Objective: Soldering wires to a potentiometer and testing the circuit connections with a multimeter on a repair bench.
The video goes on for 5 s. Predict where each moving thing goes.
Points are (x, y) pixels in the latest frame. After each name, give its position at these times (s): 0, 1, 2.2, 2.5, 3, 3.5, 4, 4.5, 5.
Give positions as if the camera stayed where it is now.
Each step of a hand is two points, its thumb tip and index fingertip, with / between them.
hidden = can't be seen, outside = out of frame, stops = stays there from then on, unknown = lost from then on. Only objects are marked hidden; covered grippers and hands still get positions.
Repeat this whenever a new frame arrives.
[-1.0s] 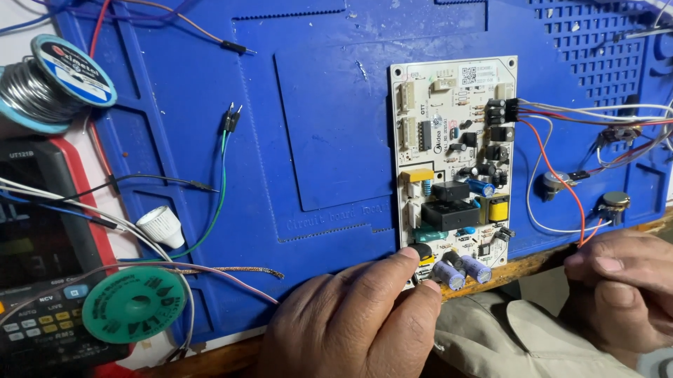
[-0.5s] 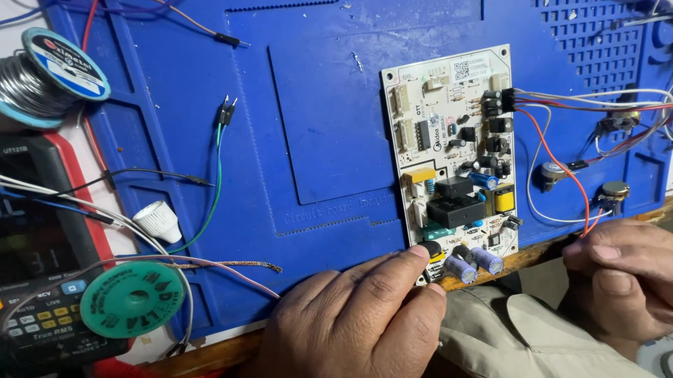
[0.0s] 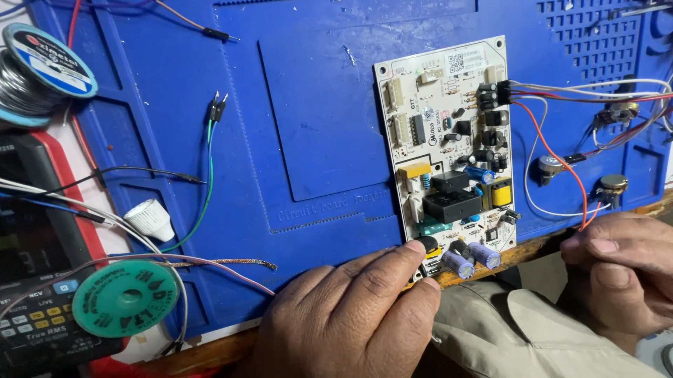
white circuit board: (447, 159) (444, 162) (449, 165) (461, 171) (478, 166) (485, 167) stops
left hand: (423, 276)/(428, 287) (432, 276)/(417, 280) (429, 284)/(411, 302) (441, 277)/(441, 270) (445, 264)/(451, 273) (454, 265)/(454, 267) (458, 263)/(458, 266) (456, 264)/(451, 257) (459, 265)/(458, 262)
right hand: (615, 266)/(603, 249) (602, 265)/(589, 250) (610, 262)/(600, 247) (595, 266)/(582, 245) (643, 288)/(621, 266) outside outside (669, 169)/outside (630, 160)/(671, 93)

